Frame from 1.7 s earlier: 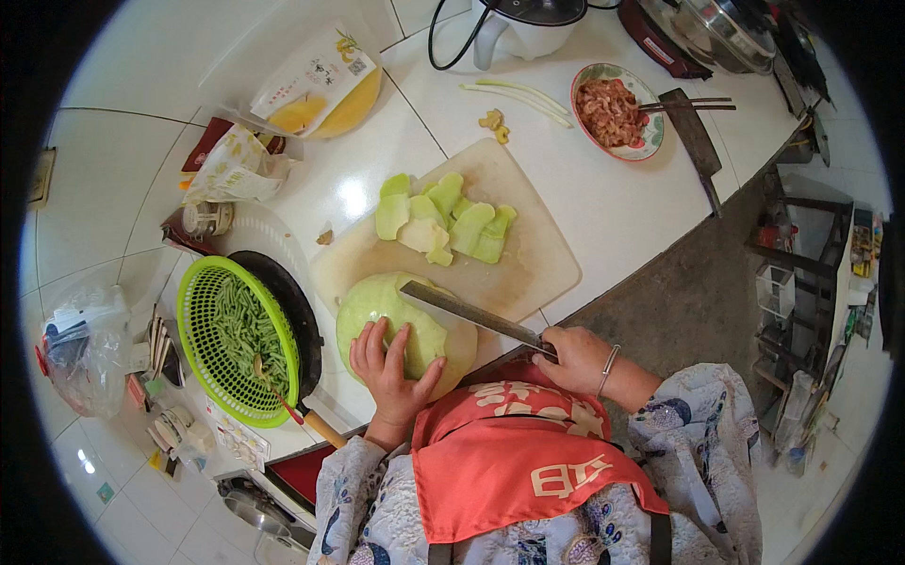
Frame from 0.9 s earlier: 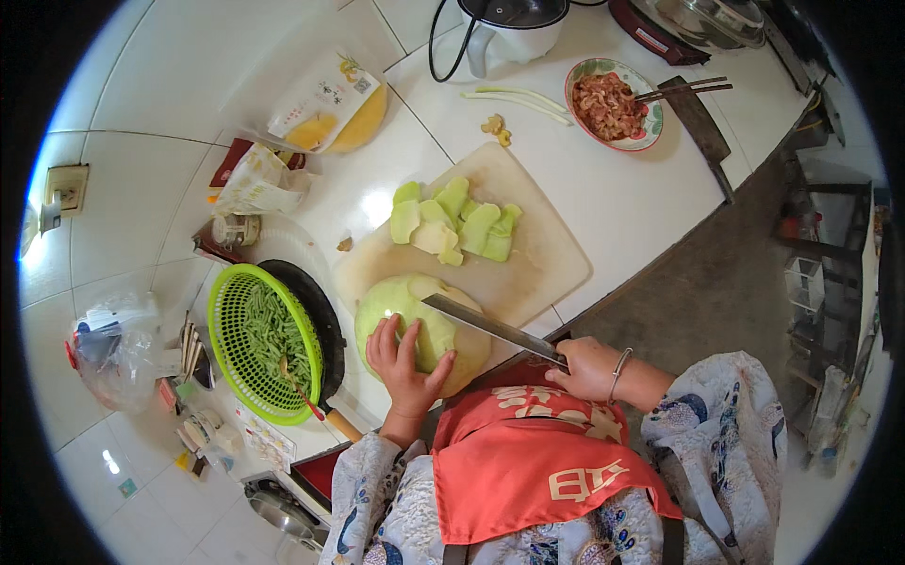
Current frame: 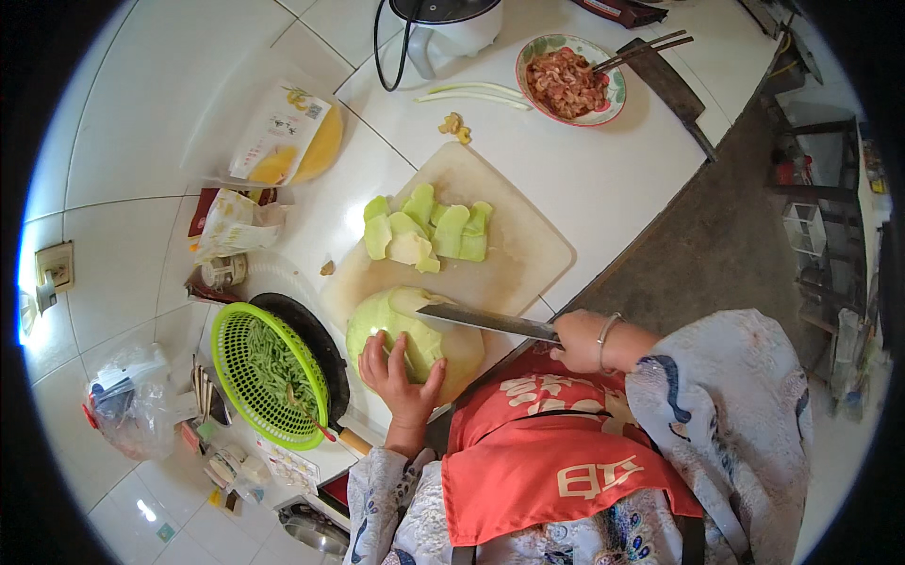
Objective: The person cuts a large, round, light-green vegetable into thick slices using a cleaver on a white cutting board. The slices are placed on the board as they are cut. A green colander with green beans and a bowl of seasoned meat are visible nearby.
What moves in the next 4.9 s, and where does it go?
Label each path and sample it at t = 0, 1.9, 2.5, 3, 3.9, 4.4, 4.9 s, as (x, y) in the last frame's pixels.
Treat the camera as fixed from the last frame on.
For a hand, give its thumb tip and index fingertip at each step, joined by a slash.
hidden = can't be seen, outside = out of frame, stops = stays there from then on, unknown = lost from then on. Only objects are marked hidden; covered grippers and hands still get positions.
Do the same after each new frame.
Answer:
left hand: (438, 362)/(404, 337) (445, 360)/(407, 340) (444, 360)/(407, 342) (444, 360)/(407, 343) (439, 361)/(404, 343) (436, 354)/(401, 338) (421, 350)/(369, 339)
right hand: (556, 357)/(568, 351) (446, 340)/(455, 330) (426, 311)/(442, 309) (452, 329)/(459, 320) (473, 330)/(480, 324) (494, 329)/(496, 322) (516, 291)/(522, 283)

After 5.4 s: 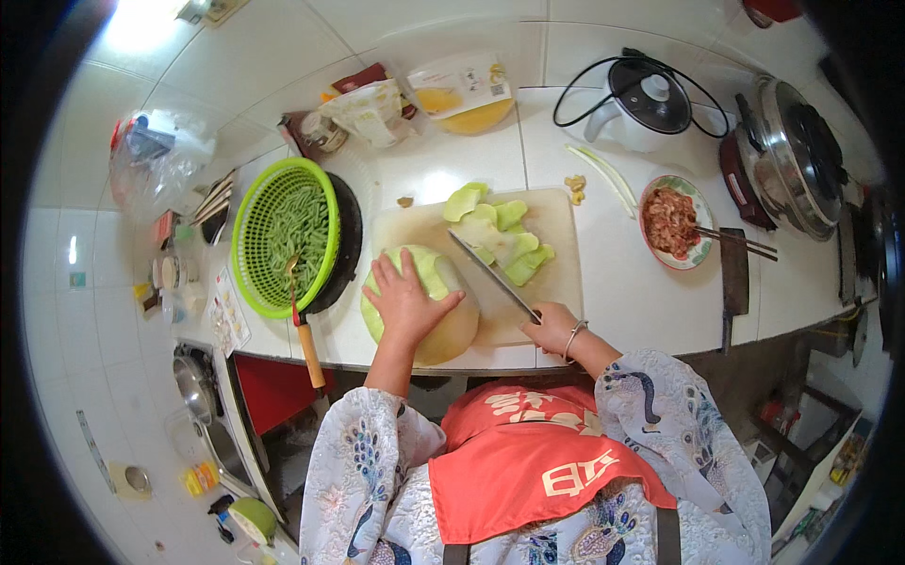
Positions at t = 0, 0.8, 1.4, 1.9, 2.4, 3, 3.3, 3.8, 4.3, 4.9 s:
left hand: (456, 298)/(404, 251) (451, 350)/(412, 292) (439, 344)/(423, 306) (441, 339)/(407, 295) (442, 338)/(403, 289) (435, 338)/(401, 288) (436, 340)/(402, 290) (428, 333)/(392, 286) (434, 339)/(402, 291) (470, 375)/(427, 325)
right hand: (522, 326)/(533, 331) (512, 358)/(525, 357) (480, 380)/(494, 369) (494, 383)/(506, 372) (501, 378)/(508, 371) (493, 351)/(495, 349) (515, 377)/(519, 374) (490, 345)/(494, 341) (503, 331)/(506, 340) (522, 328)/(530, 321)

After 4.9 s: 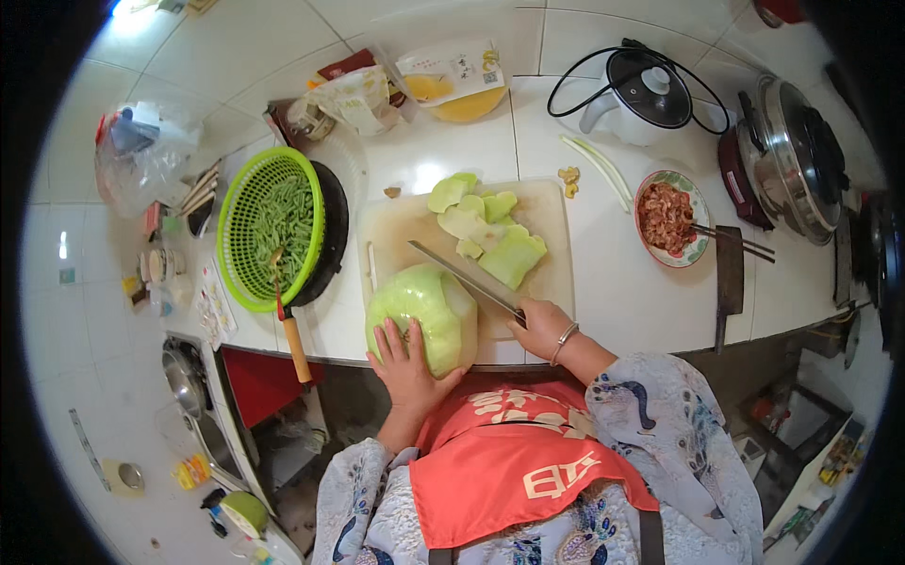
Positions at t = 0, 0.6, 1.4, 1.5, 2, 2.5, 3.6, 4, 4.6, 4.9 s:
left hand: (457, 371)/(413, 319) (373, 358)/(392, 351) (426, 333)/(409, 301) (430, 333)/(414, 302) (432, 334)/(417, 304) (432, 330)/(415, 299) (435, 339)/(413, 299) (421, 343)/(396, 303) (356, 310)/(347, 304) (372, 308)/(348, 294)
right hand: (512, 323)/(519, 316) (507, 329)/(519, 327) (483, 346)/(492, 334) (479, 349)/(487, 337) (481, 350)/(487, 339) (471, 331)/(476, 325) (456, 301)/(460, 301) (468, 294)/(474, 293) (446, 268)/(458, 267) (459, 310)/(470, 307)

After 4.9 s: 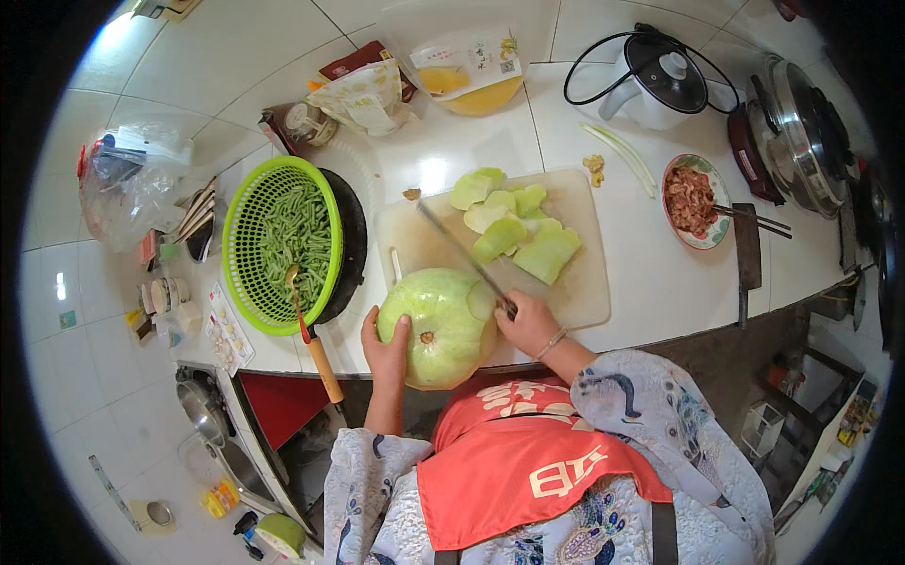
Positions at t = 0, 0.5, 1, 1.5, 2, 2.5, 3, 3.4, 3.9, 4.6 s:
left hand: (404, 320)/(374, 307) (458, 349)/(440, 329) (467, 353)/(444, 329) (466, 351)/(440, 329) (463, 353)/(439, 328) (464, 355)/(438, 329) (467, 357)/(439, 331) (465, 357)/(439, 330) (408, 347)/(371, 337) (401, 331)/(365, 323)
right hand: (496, 312)/(506, 308) (510, 343)/(518, 331) (511, 354)/(516, 341) (497, 340)/(503, 329) (508, 330)/(509, 328) (512, 319)/(518, 319) (543, 335)/(545, 333) (500, 307)/(506, 309) (534, 321)/(539, 321) (500, 321)/(509, 328)

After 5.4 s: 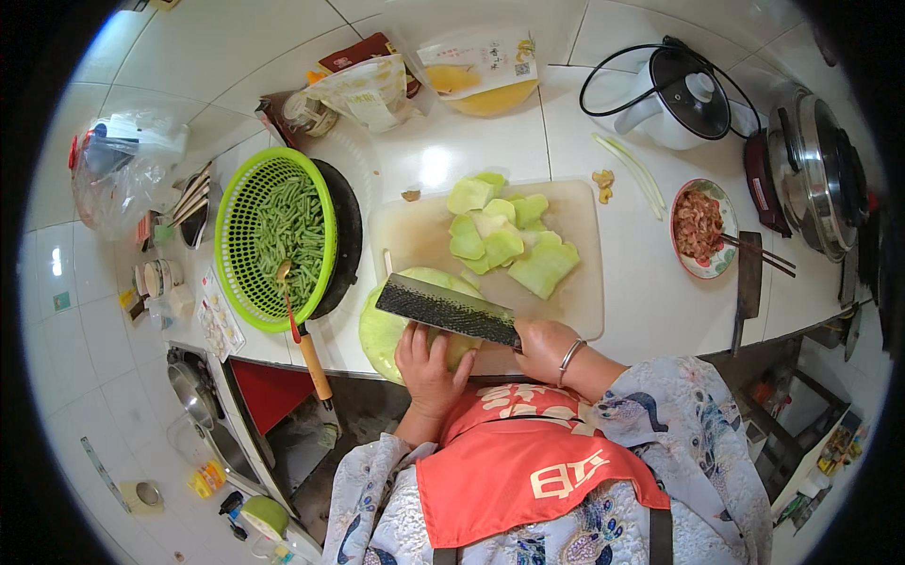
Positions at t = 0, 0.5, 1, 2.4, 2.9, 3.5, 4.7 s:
left hand: (469, 354)/(446, 328) (469, 352)/(447, 328) (468, 357)/(448, 327) (456, 369)/(436, 342) (454, 368)/(434, 339) (373, 353)/(356, 341) (410, 346)/(381, 320)
right hand: (516, 346)/(521, 341) (489, 339)/(496, 331) (493, 318)/(502, 317) (502, 349)/(501, 346) (486, 334)/(487, 332) (468, 302)/(479, 299) (487, 388)/(497, 376)

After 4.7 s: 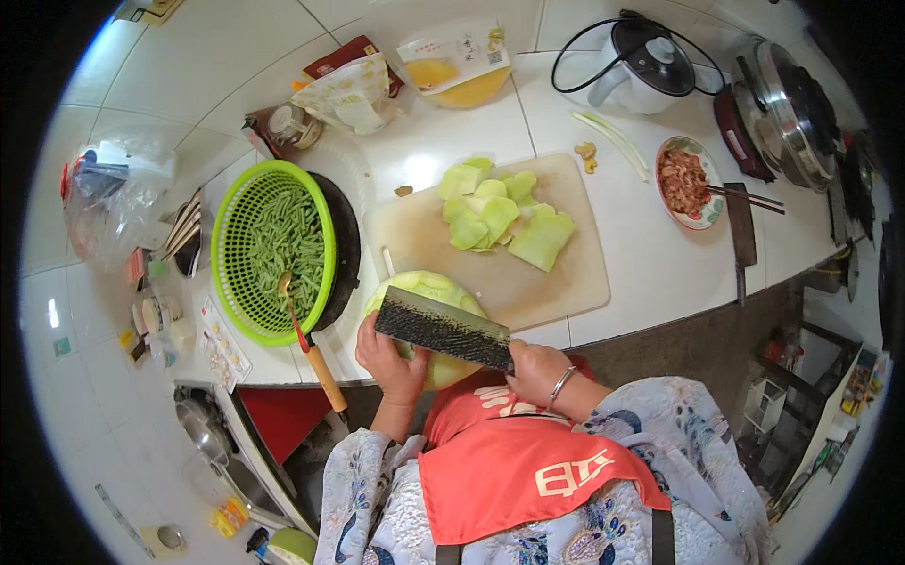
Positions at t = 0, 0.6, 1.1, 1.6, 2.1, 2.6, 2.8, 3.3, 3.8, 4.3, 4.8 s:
right hand: (506, 371)/(514, 357) (491, 350)/(498, 343) (520, 372)/(528, 367) (518, 361)/(525, 359) (516, 345)/(516, 343) (508, 325)/(515, 325) (517, 364)/(527, 362) (490, 352)/(495, 352) (489, 340)/(496, 342) (512, 362)/(522, 362) (493, 337)/(501, 335)

